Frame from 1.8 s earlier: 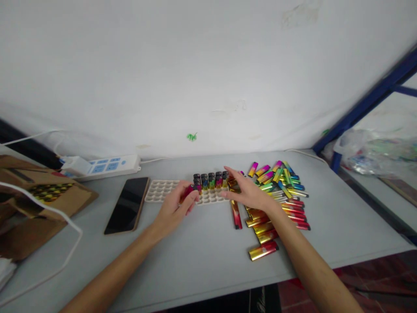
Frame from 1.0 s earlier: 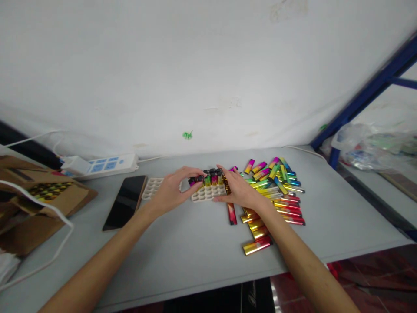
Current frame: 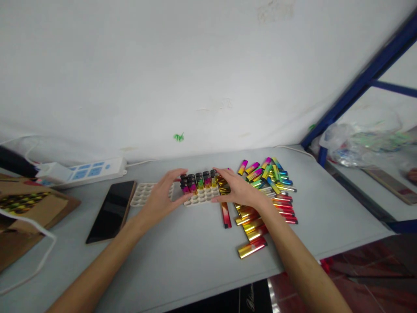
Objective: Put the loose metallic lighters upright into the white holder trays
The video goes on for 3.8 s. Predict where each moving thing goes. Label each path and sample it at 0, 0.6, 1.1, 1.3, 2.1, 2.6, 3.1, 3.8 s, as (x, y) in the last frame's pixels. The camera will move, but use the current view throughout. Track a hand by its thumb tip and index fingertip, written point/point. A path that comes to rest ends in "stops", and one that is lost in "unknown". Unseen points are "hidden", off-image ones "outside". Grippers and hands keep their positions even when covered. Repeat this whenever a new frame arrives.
purple and gold lighter: hidden (223, 174) (227, 165) (225, 168) (187, 193) (181, 195) (180, 197) (184, 187)
left hand: (192, 193)/(188, 173) (196, 192)/(187, 164) (185, 184)/(179, 166) (184, 192)/(191, 185) (192, 184)/(198, 197) (193, 190)/(181, 205) (192, 192)/(181, 206) (191, 186)/(191, 187)
right hand: (213, 202)/(211, 170) (228, 175)/(223, 170) (231, 168)/(229, 167) (229, 171)/(226, 169) (215, 173)/(215, 177) (220, 170)/(220, 175) (218, 173)/(219, 179) (205, 195)/(211, 161)

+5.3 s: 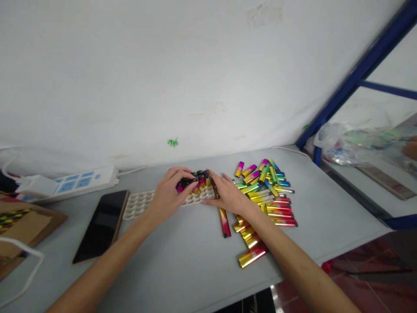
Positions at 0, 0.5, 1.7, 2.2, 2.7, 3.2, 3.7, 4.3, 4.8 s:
purple and gold lighter: (239, 170) (239, 170) (239, 169) (234, 169) (182, 197) (163, 202) (166, 206) (170, 185) (202, 181)
left hand: (195, 182)/(194, 180) (192, 186)/(190, 183) (189, 195)/(184, 174) (180, 194)/(177, 176) (182, 201)/(189, 192) (164, 187)/(173, 204) (172, 192)/(171, 213) (173, 170)/(185, 182) (209, 185)/(208, 182)
right hand: (202, 203)/(204, 169) (203, 201)/(204, 170) (232, 169)/(231, 169) (235, 171)/(229, 163) (185, 209)/(191, 197) (218, 173)/(219, 176) (215, 176)/(216, 179) (204, 201)/(206, 169) (205, 201)/(205, 167)

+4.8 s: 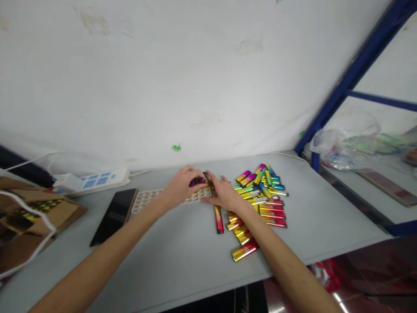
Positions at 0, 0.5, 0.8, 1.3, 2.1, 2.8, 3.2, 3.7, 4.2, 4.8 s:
purple and gold lighter: (243, 177) (243, 177) (243, 177) (241, 177) (181, 201) (170, 201) (167, 200) (171, 199) (182, 184) (205, 178)
left hand: (206, 185)/(205, 182) (203, 186)/(201, 186) (203, 186)/(207, 181) (181, 191)/(183, 177) (190, 200)/(193, 203) (176, 189)/(176, 212) (181, 196)/(171, 212) (185, 196)/(178, 206) (189, 188)/(188, 188) (209, 184)/(211, 181)
right hand: (203, 201)/(204, 170) (203, 201)/(206, 170) (207, 195)/(207, 171) (235, 180)/(238, 169) (181, 224)/(178, 187) (210, 181)/(210, 171) (212, 179)/(211, 171) (203, 196)/(207, 173) (205, 201)/(207, 171) (210, 197)/(210, 177)

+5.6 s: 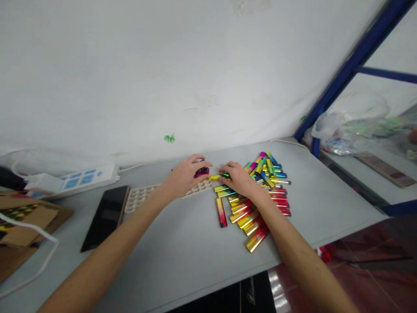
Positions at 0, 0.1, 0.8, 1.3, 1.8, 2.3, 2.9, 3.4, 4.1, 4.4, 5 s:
green and gold lighter: (220, 177) (221, 177) (191, 182) (181, 197) (171, 192) (159, 198) (159, 195) (167, 187) (177, 191) (178, 187) (176, 191)
left hand: (208, 175)/(212, 168) (208, 175)/(212, 163) (184, 178)/(192, 187) (189, 188)/(192, 202) (180, 184)/(181, 192) (169, 183)/(168, 208) (163, 179)/(172, 199) (171, 183)/(172, 186) (181, 192)/(180, 185) (181, 191)/(181, 181) (164, 186)/(162, 177)
right hand: (219, 178)/(218, 173) (219, 178)/(219, 174) (203, 184)/(195, 178) (192, 194)/(190, 186) (210, 173)/(207, 169) (211, 173)/(208, 169) (210, 172)/(209, 166) (203, 193)/(205, 160) (204, 195)/(206, 162) (206, 187)/(207, 162) (234, 167)/(241, 151)

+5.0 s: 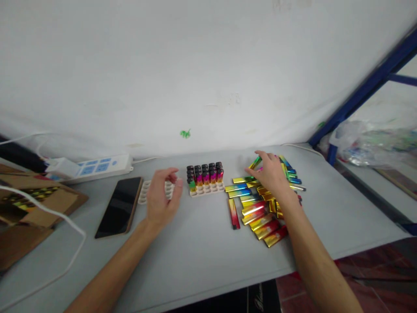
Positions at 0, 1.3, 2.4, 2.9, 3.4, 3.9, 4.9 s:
green and gold lighter: (255, 163) (191, 189) hidden (180, 186) (197, 185) stops
left hand: (180, 180)/(179, 171) (203, 188)/(198, 194) unknown
right hand: (247, 168)/(255, 152) (233, 167)/(227, 161) (222, 175)/(223, 160) (215, 194)/(220, 157) (214, 195)/(217, 158) (214, 196)/(217, 161) (252, 174)/(258, 161)

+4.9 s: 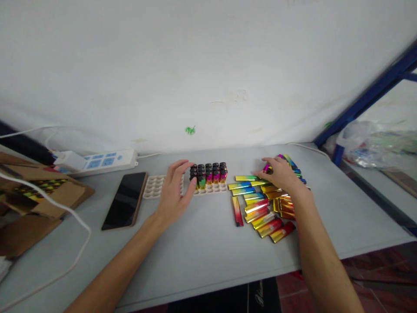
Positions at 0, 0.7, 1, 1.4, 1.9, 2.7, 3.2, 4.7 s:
purple and gold lighter: (268, 169) (248, 158) (219, 185) (207, 188) (195, 188) (189, 189) (193, 189) (206, 185)
left hand: (193, 179)/(194, 165) (184, 183)/(189, 179) (202, 189)/(207, 197) (206, 185)/(209, 197) (206, 183)/(201, 198) (203, 182)/(195, 195) (201, 185)/(194, 183) (203, 186)/(208, 176)
right hand: (255, 172)/(261, 160) (244, 162)/(247, 147) (217, 187)/(221, 174) (208, 192)/(205, 183) (229, 170)/(222, 167) (228, 169)/(224, 164) (214, 193)/(219, 158) (219, 186)/(222, 156)

